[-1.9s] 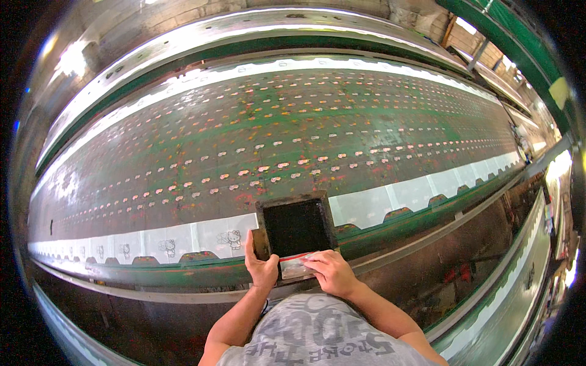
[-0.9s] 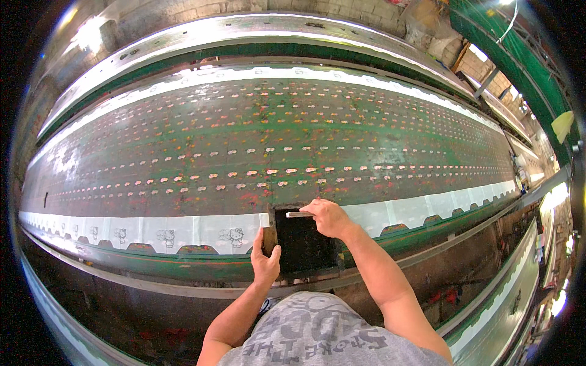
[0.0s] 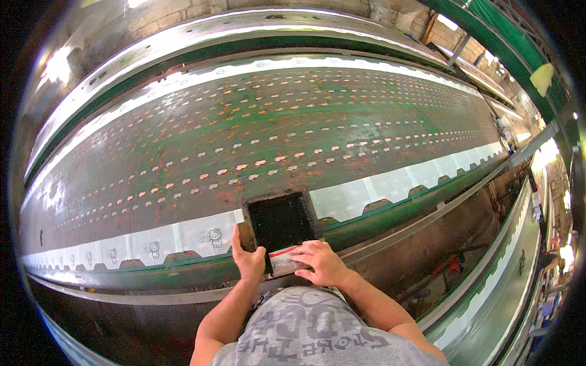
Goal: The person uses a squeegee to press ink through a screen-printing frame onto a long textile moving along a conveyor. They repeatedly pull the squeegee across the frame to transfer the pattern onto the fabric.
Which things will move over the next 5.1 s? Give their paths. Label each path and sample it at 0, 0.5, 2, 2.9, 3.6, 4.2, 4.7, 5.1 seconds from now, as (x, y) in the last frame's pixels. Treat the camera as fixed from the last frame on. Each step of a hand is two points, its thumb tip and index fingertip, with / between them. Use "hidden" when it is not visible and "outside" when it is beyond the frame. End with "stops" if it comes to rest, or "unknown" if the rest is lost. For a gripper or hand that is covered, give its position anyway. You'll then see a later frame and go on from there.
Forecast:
black wooden screen-printing frame: (283, 229) (330, 213) (346, 215) (349, 209) (390, 196) (391, 197) stops
silver squeegee with red stripe: (289, 260) (339, 245) (342, 197) (358, 237) (398, 221) (403, 216) (393, 177) (397, 195)
left hand: (259, 248)/(236, 224) (305, 235)/(284, 212) (321, 223)/(303, 208) (325, 230)/(304, 208) (371, 214)/(356, 193) (376, 212)/(359, 192) (380, 210)/(362, 191) (381, 209)/(362, 193)
right hand: (300, 268)/(296, 255) (359, 239)/(360, 229) (352, 198)/(339, 195) (371, 236)/(371, 223) (414, 217)/(413, 207) (411, 221)/(405, 215) (401, 178)/(393, 175) (407, 197)/(399, 193)

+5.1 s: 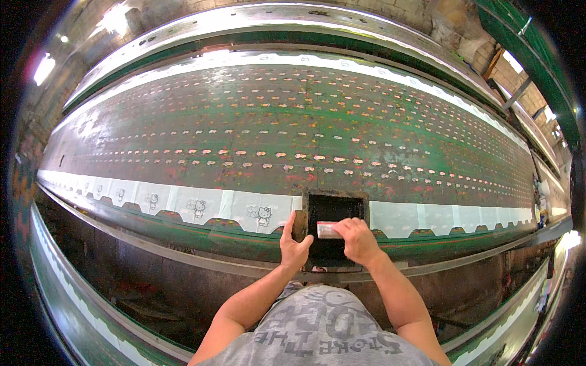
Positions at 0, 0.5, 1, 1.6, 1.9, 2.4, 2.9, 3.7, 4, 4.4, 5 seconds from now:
black wooden screen-printing frame: (335, 230) (335, 232) (351, 227) (397, 229) (393, 230) (394, 231) (393, 233) (398, 232) (419, 229) (440, 228) (436, 230)
silver squeegee with red stripe: (333, 230) (329, 260) (346, 260) (395, 258) (392, 257) (397, 227) (395, 226) (397, 260) (418, 255) (439, 253) (441, 247)
left hand: (309, 237)/(293, 211) (308, 240)/(294, 212) (319, 240)/(308, 210) (367, 241)/(357, 214) (371, 241)/(359, 214) (372, 241)/(359, 215) (372, 241)/(359, 217) (370, 245)/(360, 217) (395, 242)/(388, 215) (418, 241)/(411, 216) (420, 238)/(411, 216)
right hand: (347, 237)/(335, 228) (335, 271)/(333, 259) (372, 263)/(375, 253) (404, 267)/(407, 256) (398, 265)/(396, 253) (406, 229)/(399, 226) (407, 232)/(396, 224) (414, 261)/(419, 250) (431, 260)/(434, 249) (450, 258)/(453, 249) (447, 249)/(443, 244)

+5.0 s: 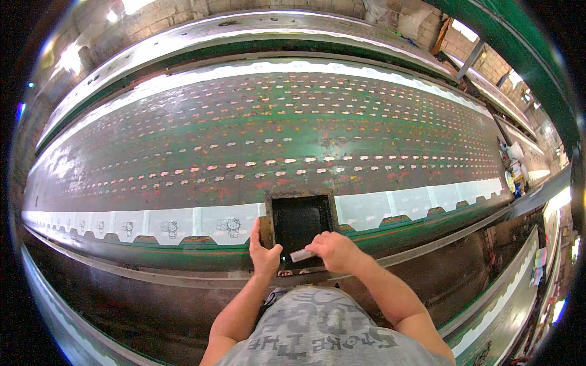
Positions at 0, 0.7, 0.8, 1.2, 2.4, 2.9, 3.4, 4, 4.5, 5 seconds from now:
black wooden screen-printing frame: (302, 231) (302, 232) (302, 232) (303, 230) (360, 223) (363, 223) (364, 223) (360, 220) (400, 213) (409, 214)
silver squeegee with red stripe: (307, 253) (301, 233) (301, 239) (304, 260) (368, 248) (362, 211) (365, 228) (371, 248) (404, 239) (421, 236)
left hand: (276, 243)/(258, 218) (275, 240)/(260, 220) (275, 240)/(259, 220) (277, 244)/(257, 219) (338, 236)/(321, 211) (339, 231)/(322, 212) (340, 231)/(324, 213) (337, 237)/(320, 213) (379, 229)/(366, 206) (394, 227)/(381, 205)
right hand: (318, 255)/(310, 249) (317, 237)/(303, 230) (317, 243)/(304, 237) (311, 273)/(305, 260) (374, 259)/(370, 249) (373, 212)/(365, 208) (374, 232)/(365, 226) (383, 253)/(384, 239) (421, 241)/(422, 232) (426, 248)/(426, 237)

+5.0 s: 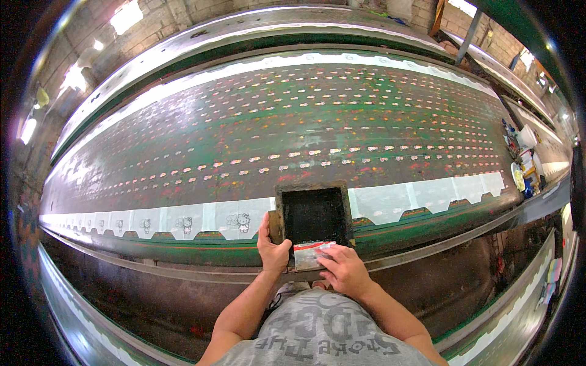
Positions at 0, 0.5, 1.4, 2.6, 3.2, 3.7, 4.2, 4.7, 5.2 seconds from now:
black wooden screen-printing frame: (313, 224) (319, 225) (318, 224) (386, 215) (383, 215) (383, 216) (386, 214) (395, 212) (436, 204)
silver squeegee with red stripe: (314, 256) (321, 236) (317, 251) (392, 244) (388, 221) (384, 207) (388, 242) (399, 242) (439, 231)
left hand: (286, 239)/(268, 212) (293, 238)/(275, 211) (291, 233)/(274, 212) (358, 231)/(341, 205) (355, 221)/(340, 203) (357, 223)/(341, 204) (361, 223)/(343, 204) (370, 230)/(354, 202) (414, 220)/(401, 196)
right hand: (325, 273)/(321, 259) (335, 237)/(325, 233) (331, 257)/(317, 248) (409, 249)/(410, 238) (397, 221)/(389, 218) (395, 210)/(384, 205) (395, 249)/(389, 241) (423, 240)/(424, 231) (455, 235)/(456, 227)

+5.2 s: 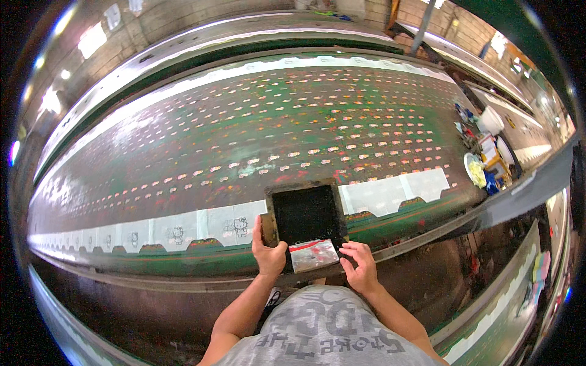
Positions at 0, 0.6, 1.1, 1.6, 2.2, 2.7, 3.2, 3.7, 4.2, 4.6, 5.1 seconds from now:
black wooden screen-printing frame: (307, 223) (315, 224) (318, 223) (316, 224) (314, 225) (345, 214) (386, 206) stops
silver squeegee with red stripe: (313, 255) (318, 251) (309, 197) (313, 231) (317, 254) (351, 245) (390, 234) (390, 230) (380, 186) (386, 218) (393, 234)
left hand: (279, 242)/(258, 215) (288, 238)/(266, 214) (285, 232)/(269, 213) (286, 234)/(269, 214) (290, 241)/(268, 216) (318, 234)/(298, 207) (361, 224)/(341, 200) (362, 221)/(341, 200) (359, 219)/(342, 201) (361, 220)/(343, 202) (364, 225)/(344, 202)
right hand: (340, 261)/(341, 251) (331, 257)/(322, 250) (321, 197)/(311, 193) (328, 233)/(314, 228) (331, 262)/(331, 249) (376, 246)/(376, 236) (407, 244)/(407, 232) (401, 229)/(393, 226) (390, 186)/(381, 183) (399, 221)/(389, 216) (404, 238)/(404, 227)

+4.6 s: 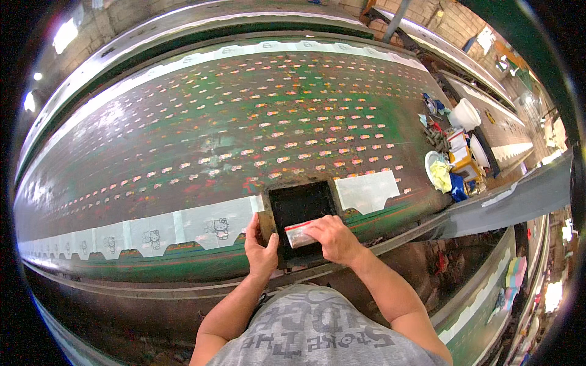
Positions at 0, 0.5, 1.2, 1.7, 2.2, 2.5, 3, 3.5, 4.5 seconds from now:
black wooden screen-printing frame: (305, 221) (304, 220) (363, 207) (370, 202) (371, 203) (372, 203) (370, 204) (369, 206) (345, 198)
silver squeegee with red stripe: (304, 233) (309, 254) (371, 236) (381, 229) (378, 226) (380, 226) (375, 203) (365, 183) (357, 224)
left hand: (275, 234)/(256, 213) (279, 239)/(254, 214) (337, 227)/(317, 202) (347, 222)/(327, 197) (350, 220)/(328, 195) (351, 220)/(329, 195) (348, 221)/(326, 195) (346, 220)/(325, 196) (327, 221)/(300, 199)
right hand: (320, 238)/(308, 231) (324, 259)/(322, 248) (392, 234)/(393, 227) (391, 236)/(385, 229) (388, 229)/(381, 224) (392, 226)/(382, 222) (385, 201)/(377, 198) (376, 185)/(363, 181) (414, 223)/(414, 215)

